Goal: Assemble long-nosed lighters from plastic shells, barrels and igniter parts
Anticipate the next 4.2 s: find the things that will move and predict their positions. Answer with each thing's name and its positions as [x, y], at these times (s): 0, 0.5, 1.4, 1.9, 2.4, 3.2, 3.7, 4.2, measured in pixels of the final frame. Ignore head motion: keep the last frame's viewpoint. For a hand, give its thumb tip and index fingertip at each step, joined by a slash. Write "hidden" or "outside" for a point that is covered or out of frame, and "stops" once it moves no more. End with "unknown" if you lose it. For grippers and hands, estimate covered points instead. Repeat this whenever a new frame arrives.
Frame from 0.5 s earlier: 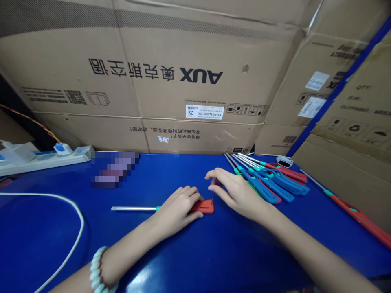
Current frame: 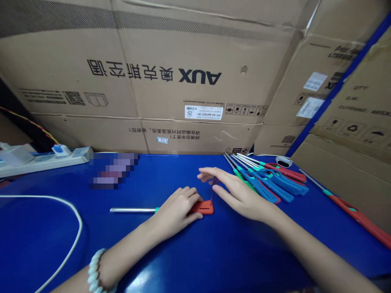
small screwdriver with dark red handle: [213, 185] [213, 185] [212, 182] [212, 184] [214, 183] [216, 184] [221, 179] [215, 183]
right hand: [213, 187]/[200, 175] [215, 183]/[201, 172] [214, 185]/[203, 174] [213, 185]/[203, 179] [209, 186]/[210, 182] [203, 188]/[215, 185] [209, 180]/[222, 179] [211, 184]/[204, 174]

